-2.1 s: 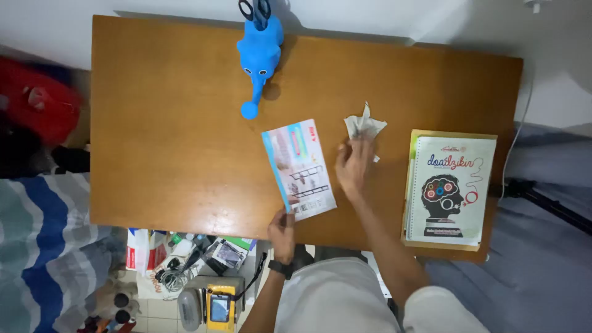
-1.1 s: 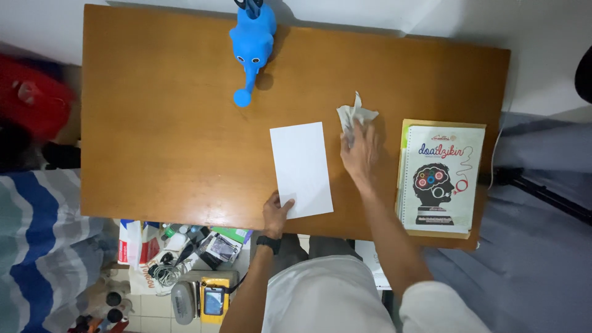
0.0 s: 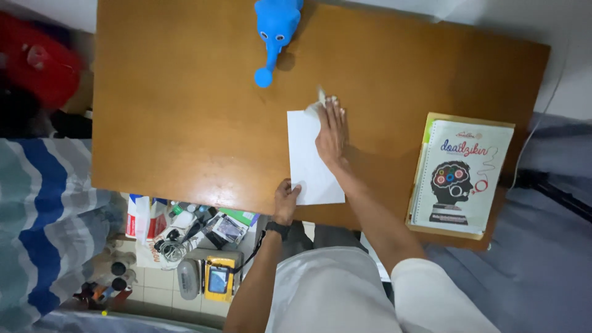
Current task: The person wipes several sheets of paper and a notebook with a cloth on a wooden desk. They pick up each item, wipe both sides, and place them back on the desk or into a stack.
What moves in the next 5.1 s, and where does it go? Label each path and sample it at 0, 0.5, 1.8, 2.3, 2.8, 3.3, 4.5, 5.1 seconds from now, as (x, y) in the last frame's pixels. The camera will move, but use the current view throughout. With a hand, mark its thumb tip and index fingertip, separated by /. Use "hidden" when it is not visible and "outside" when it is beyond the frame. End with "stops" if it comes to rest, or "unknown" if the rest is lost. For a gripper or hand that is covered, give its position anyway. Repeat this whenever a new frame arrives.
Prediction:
colorful DIY leaflet with white back: (314, 157) (314, 157) (313, 160) (316, 160) (317, 159) (301, 164) (475, 199) (491, 192)
light gray cloth: (321, 107) (302, 180) (315, 111) (328, 149) (301, 194) (330, 173) (337, 183) (337, 183)
left hand: (299, 183)/(298, 182) (297, 180)/(297, 179) (300, 183)/(299, 181) (298, 182)/(296, 181) (296, 179)/(295, 179) (284, 179)/(284, 180) (438, 231)/(441, 212) (427, 222)/(438, 206)
right hand: (326, 125)/(320, 105) (307, 189)/(292, 178) (315, 131)/(307, 110) (334, 160)/(323, 147) (309, 211)/(293, 197) (333, 193)/(327, 175) (444, 220)/(446, 219) (456, 218)/(473, 205)

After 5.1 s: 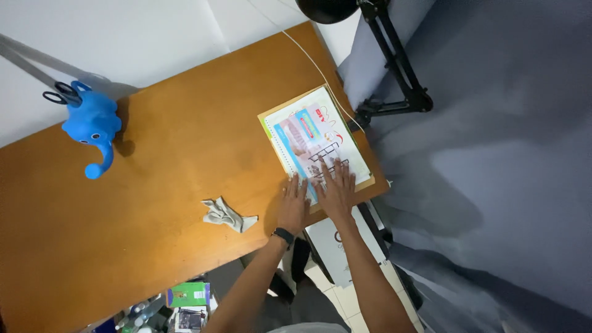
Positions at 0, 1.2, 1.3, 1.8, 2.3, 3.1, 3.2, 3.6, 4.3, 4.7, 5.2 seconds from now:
light gray cloth: (227, 216) (227, 216) (227, 216) (227, 216) (227, 216) (227, 216) (227, 216) (227, 216) (227, 216) (235, 188) (223, 197)
white GenSa booklet: (344, 244) (344, 244) (344, 244) (344, 244) (342, 245) (351, 266) (352, 277) outside outside (184, 272) (219, 218)
left hand: (308, 200)/(306, 181) (308, 286)/(311, 280) (315, 310)/(316, 307) (330, 318)/(327, 309) (337, 273)/(324, 268) (332, 286)/(326, 283) (331, 296)/(326, 296) outside outside (178, 292)/(180, 293) (211, 238)/(214, 240)
right hand: (317, 183)/(323, 163) (363, 269)/(366, 260) (370, 293)/(369, 286) (374, 298)/(372, 291) (364, 258)/(376, 244) (385, 275)/(387, 271) (388, 287)/(389, 282) (345, 328)/(347, 320) (240, 272)/(239, 262) (237, 202)/(236, 198) (230, 210)/(215, 200)

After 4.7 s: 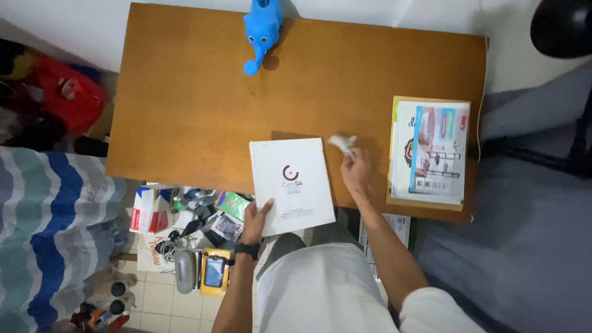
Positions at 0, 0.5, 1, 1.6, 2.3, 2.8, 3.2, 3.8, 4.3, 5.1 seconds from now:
light gray cloth: (343, 144) (318, 146) (328, 122) (298, 165) (302, 169) (350, 149) (306, 116) (323, 108) (299, 157) (370, 139)
white GenSa booklet: (292, 186) (322, 159) (322, 158) (317, 137) (323, 136) (324, 138) (323, 138) (323, 135) (326, 120) (315, 136)
left hand: (275, 198)/(273, 200) (304, 172)/(301, 176) (298, 166)/(298, 171) (294, 150)/(297, 154) (296, 162)/(299, 161) (299, 166)/(300, 166) (296, 167)/(297, 169) (297, 164)/(299, 166) (286, 145)/(302, 148) (301, 155)/(296, 159)
right hand: (348, 156)/(350, 153) (324, 160)/(319, 144) (324, 133)/(328, 117) (300, 180)/(291, 165) (307, 181)/(296, 167) (343, 159)/(341, 147) (304, 125)/(303, 112) (324, 114)/(324, 105) (297, 169)/(298, 152) (372, 143)/(372, 133)

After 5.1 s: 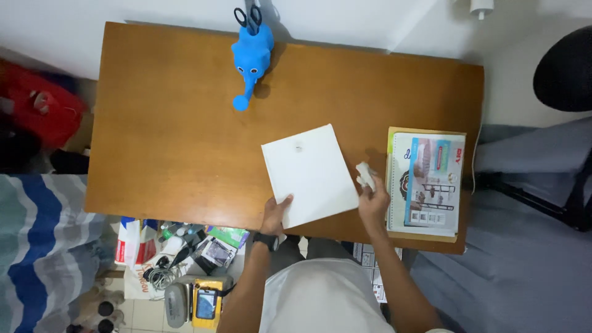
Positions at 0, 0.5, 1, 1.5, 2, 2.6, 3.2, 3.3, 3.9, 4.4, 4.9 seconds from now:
light gray cloth: (366, 176) (321, 149) (268, 173) (318, 174) (342, 176) (297, 193) (332, 138) (322, 159) (287, 188) (320, 192) (300, 191)
left hand: (295, 193)/(289, 194) (296, 196)/(292, 199) (291, 202)/(288, 199) (290, 195)/(290, 195) (283, 191)/(286, 190) (282, 189)/(290, 186) (291, 193)/(291, 192) (289, 192)/(290, 191) (273, 188)/(285, 185) (288, 194)/(286, 190) (284, 196)/(285, 192)
right hand: (369, 184)/(369, 174) (318, 161)/(313, 147) (273, 184)/(262, 174) (322, 188)/(315, 177) (330, 194)/(333, 178) (307, 205)/(295, 194) (330, 156)/(328, 139) (324, 178)/(318, 166) (300, 204)/(289, 188) (328, 204)/(320, 190) (308, 204)/(295, 194)

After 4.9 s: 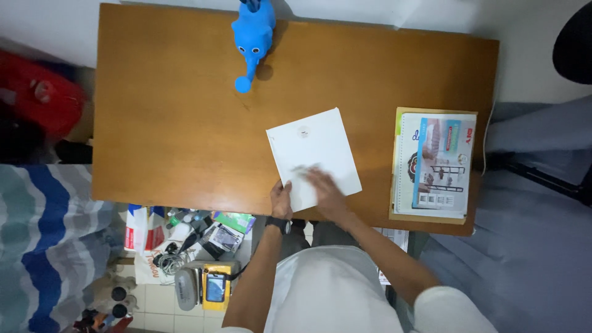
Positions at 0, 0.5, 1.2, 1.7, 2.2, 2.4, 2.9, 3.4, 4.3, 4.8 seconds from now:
light gray cloth: (305, 174) (332, 156) (336, 159) stops
white GenSa booklet: (314, 160) (290, 160) (332, 159) (398, 175) (424, 158) (426, 157) (428, 154) (427, 160) stops
left hand: (290, 179)/(290, 176) (262, 181)/(263, 182) (293, 190)/(271, 172) (373, 191)/(370, 177) (413, 178)/(403, 160) (412, 179)/(401, 160) (417, 178)/(407, 158) (334, 254)/(337, 247) (344, 287)/(340, 279) (366, 272)/(355, 259)
right hand: (314, 186)/(301, 176) (330, 177)/(328, 164) (354, 202)/(351, 206) (418, 214)/(423, 211) (441, 198)/(444, 201) (440, 198)/(440, 202) (436, 197)/(435, 204) (393, 282)/(392, 280) (396, 297)/(393, 294) (392, 276)/(402, 275)

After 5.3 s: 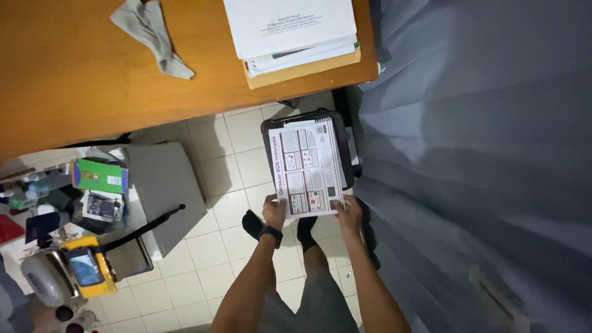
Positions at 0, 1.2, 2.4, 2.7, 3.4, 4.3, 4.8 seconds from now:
light gray cloth: (150, 35) (150, 35) outside outside outside outside outside
red and white BDS Indonesia flyer: (306, 168) (17, 223) (86, 35) (67, 26) outside outside outside
left hand: (284, 199)/(278, 196) (24, 249)/(22, 242) (91, 80)/(91, 74) (81, 74)/(82, 71) (56, 58)/(62, 52) (26, 25)/(58, 32) (62, 39)/(70, 39)
right hand: (335, 200)/(340, 195) (156, 159)/(156, 150) outside (40, 14)/outside outside outside outside

